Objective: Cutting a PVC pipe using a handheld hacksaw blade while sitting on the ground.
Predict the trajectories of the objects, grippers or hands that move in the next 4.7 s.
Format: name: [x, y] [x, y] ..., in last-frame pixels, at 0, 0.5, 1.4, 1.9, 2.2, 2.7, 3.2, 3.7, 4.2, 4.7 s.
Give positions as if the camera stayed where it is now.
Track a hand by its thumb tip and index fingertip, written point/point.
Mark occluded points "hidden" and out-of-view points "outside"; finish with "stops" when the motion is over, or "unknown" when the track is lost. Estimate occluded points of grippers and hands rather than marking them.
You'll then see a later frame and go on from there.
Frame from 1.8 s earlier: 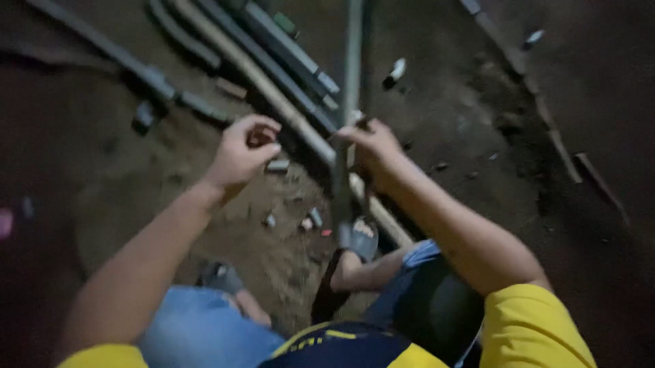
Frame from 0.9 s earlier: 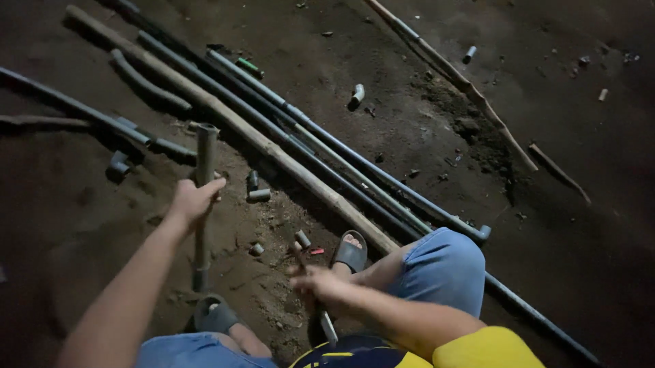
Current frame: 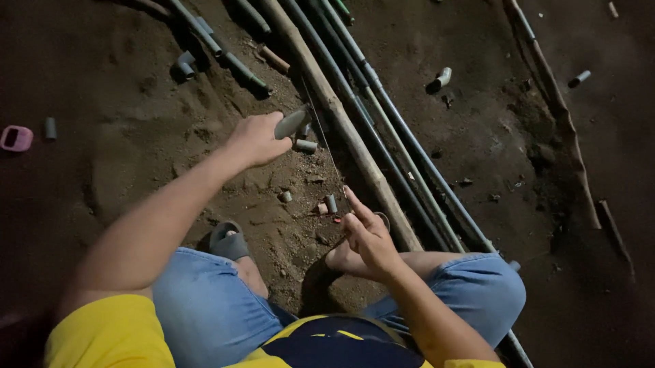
grey PVC pipe length: [283, 127] [283, 126] [276, 125] [266, 134] [273, 127] [257, 104] [252, 106] [242, 108] [275, 126] [299, 138]
hacksaw blade with black handle: [330, 155] [329, 163] [324, 165] [311, 168] [312, 164] [313, 145] [309, 145] [308, 155] [320, 159] [329, 146]
left hand: [288, 144]/[275, 138] [287, 148]/[278, 139] [268, 146]/[261, 135] [264, 158]/[255, 147] [276, 145]/[269, 133] [266, 117]/[254, 118] [259, 120]/[247, 121] [250, 123]/[241, 125] [281, 144]/[263, 140] [283, 159]/[289, 148]
right hand: [352, 217]/[346, 190] [353, 221]/[347, 194] [339, 212]/[334, 191] [329, 208]/[325, 186] [333, 210]/[327, 185] [350, 207]/[342, 180] [349, 207]/[341, 181] [350, 222]/[342, 188] [359, 225]/[348, 200] [355, 209]/[349, 185]

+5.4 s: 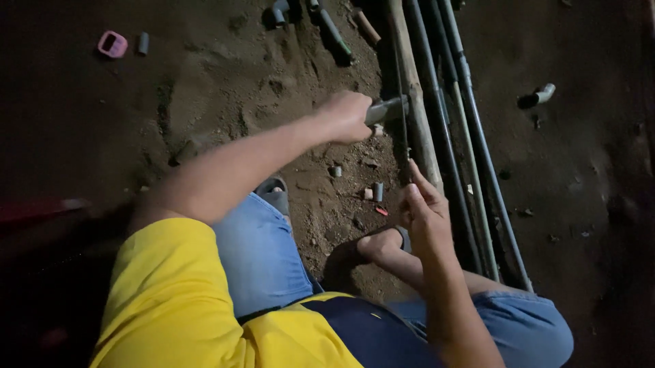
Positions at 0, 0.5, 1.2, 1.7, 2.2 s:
grey PVC pipe length: [376, 112] [366, 86] [381, 108] [359, 85] [341, 107]
hacksaw blade with black handle: [403, 118] [396, 121] [401, 105] [383, 139] [372, 120]
left hand: [361, 136]/[357, 124] [349, 108]/[348, 98] [375, 133]/[368, 121] [353, 103]/[346, 101] [332, 125]/[322, 114]
right hand: [412, 189]/[414, 164] [410, 192]/[409, 166] [407, 183]/[412, 157] [391, 196]/[392, 173] [377, 192]/[377, 171]

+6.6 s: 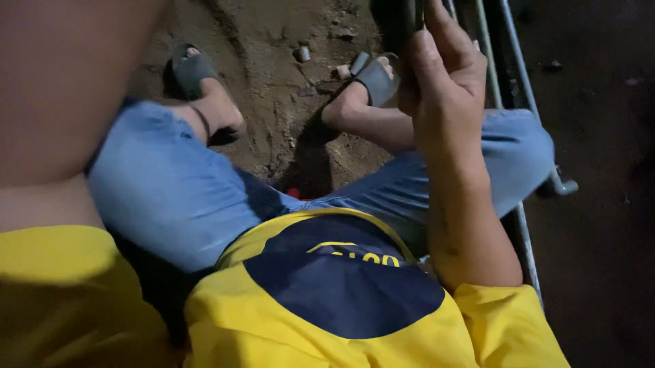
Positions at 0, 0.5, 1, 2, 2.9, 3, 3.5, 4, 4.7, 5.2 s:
grey PVC pipe length: hidden hidden hidden outside outside [275, 5] [274, 8] [277, 19] outside [188, 34]
hacksaw blade with black handle: [418, 14] [361, 25] [347, 16] outside [294, 28] [295, 11] [291, 6] outside [276, 11] [257, 3]
right hand: [422, 41]/outside [362, 53]/[366, 9] [358, 82]/[358, 47] [338, 52]/[324, 12] [347, 111]/[339, 81] [348, 95]/[342, 65] [346, 97]/[339, 63] [335, 90]/[326, 55] [333, 115]/[326, 82] [345, 127]/[335, 97]

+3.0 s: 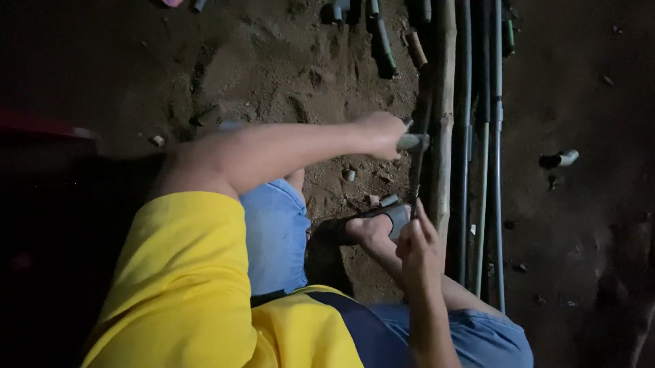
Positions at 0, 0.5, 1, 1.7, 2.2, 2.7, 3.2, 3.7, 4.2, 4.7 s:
grey PVC pipe length: [404, 142] [402, 142] [406, 153] [399, 114] [367, 129] [397, 126] [383, 119] [394, 136] [395, 134] [398, 133]
hacksaw blade with black handle: [421, 158] [420, 155] [430, 147] [414, 153] [415, 147] [408, 174] [409, 177] [432, 181] [411, 167] [404, 169]
left hand: [394, 157]/[386, 145] [391, 156]/[386, 144] [392, 164]/[389, 155] [397, 139]/[377, 123] [393, 135]/[389, 140] [391, 138]/[378, 130] [385, 133]/[385, 116] [401, 155]/[394, 139] [393, 155]/[388, 142] [400, 151]/[391, 134]
right hand: [418, 223]/[422, 202] [416, 222]/[421, 200] [414, 215]/[420, 192] [401, 226]/[409, 205] [408, 240]/[414, 219] [405, 263]/[397, 259] [398, 287]/[396, 283] [409, 261]/[419, 236] [398, 249]/[409, 224] [394, 260]/[404, 235]

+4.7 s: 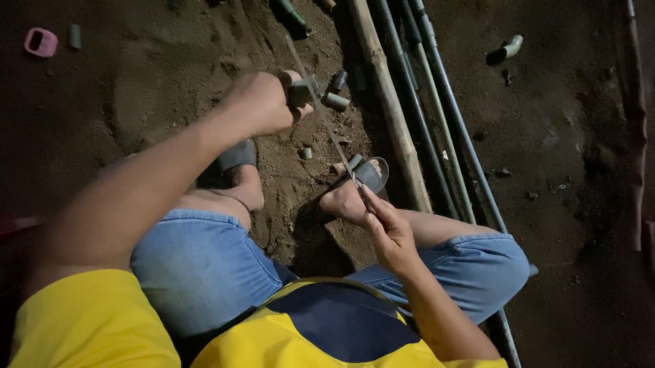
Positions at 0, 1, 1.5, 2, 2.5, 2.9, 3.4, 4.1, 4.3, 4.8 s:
grey PVC pipe length: [295, 94] [308, 104] [265, 70] [276, 92] [285, 81] [286, 84] [289, 80] [371, 118] [370, 104] [315, 101]
hacksaw blade with black handle: [327, 125] [326, 117] [307, 120] [298, 101] [314, 115] [313, 108] [320, 99] [387, 122] [388, 128] [335, 106]
left hand: [304, 114]/[292, 97] [295, 112]/[287, 126] [278, 85]/[263, 85] [286, 113]/[277, 99] [296, 103]/[286, 92] [293, 107]/[279, 100] [285, 109]/[272, 107] [370, 141]/[361, 138] [371, 133]/[371, 119] [323, 126]/[308, 124]
right hand: [367, 217]/[363, 189] [351, 188]/[348, 160] [345, 196]/[335, 173] [336, 185]/[326, 159] [351, 199]/[342, 175] [345, 190]/[335, 161] [340, 179]/[339, 148] [396, 215]/[401, 190] [393, 208]/[396, 176] [357, 194]/[352, 168]

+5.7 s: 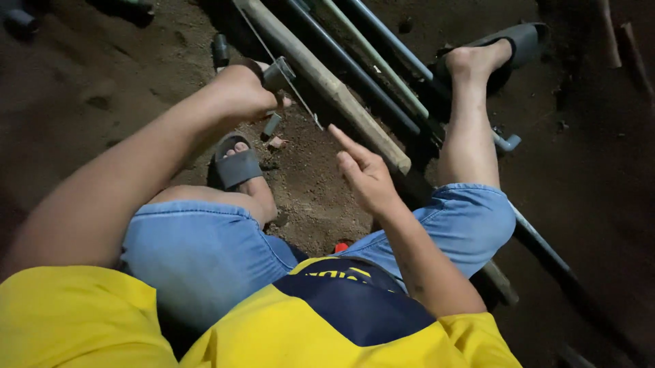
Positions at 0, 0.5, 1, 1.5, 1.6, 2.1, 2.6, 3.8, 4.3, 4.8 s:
grey PVC pipe length: [272, 78] [252, 70] [253, 52] [260, 61] [253, 54] [219, 47] [207, 50] [206, 51] [208, 101] [222, 48]
hacksaw blade with black handle: [290, 84] [275, 91] [286, 81] [289, 86] [290, 91] [278, 114] [274, 120] [283, 118] [334, 109] [305, 115]
left hand: [281, 105]/[273, 107] [242, 90]/[223, 102] [244, 81]/[235, 89] [264, 88]/[248, 86] [255, 87]/[236, 76] [215, 79]/[214, 77] [221, 67]/[202, 75] [223, 67]/[214, 57] [256, 73]/[252, 52] [240, 63]/[236, 44]
right hand: [341, 157]/[333, 129] [323, 166]/[309, 144] [332, 163]/[323, 137] [336, 167]/[326, 141] [337, 170]/[327, 144] [336, 188]/[325, 164] [328, 196]/[316, 166] [337, 188]/[335, 154] [375, 170]/[374, 145] [367, 191]/[359, 165]

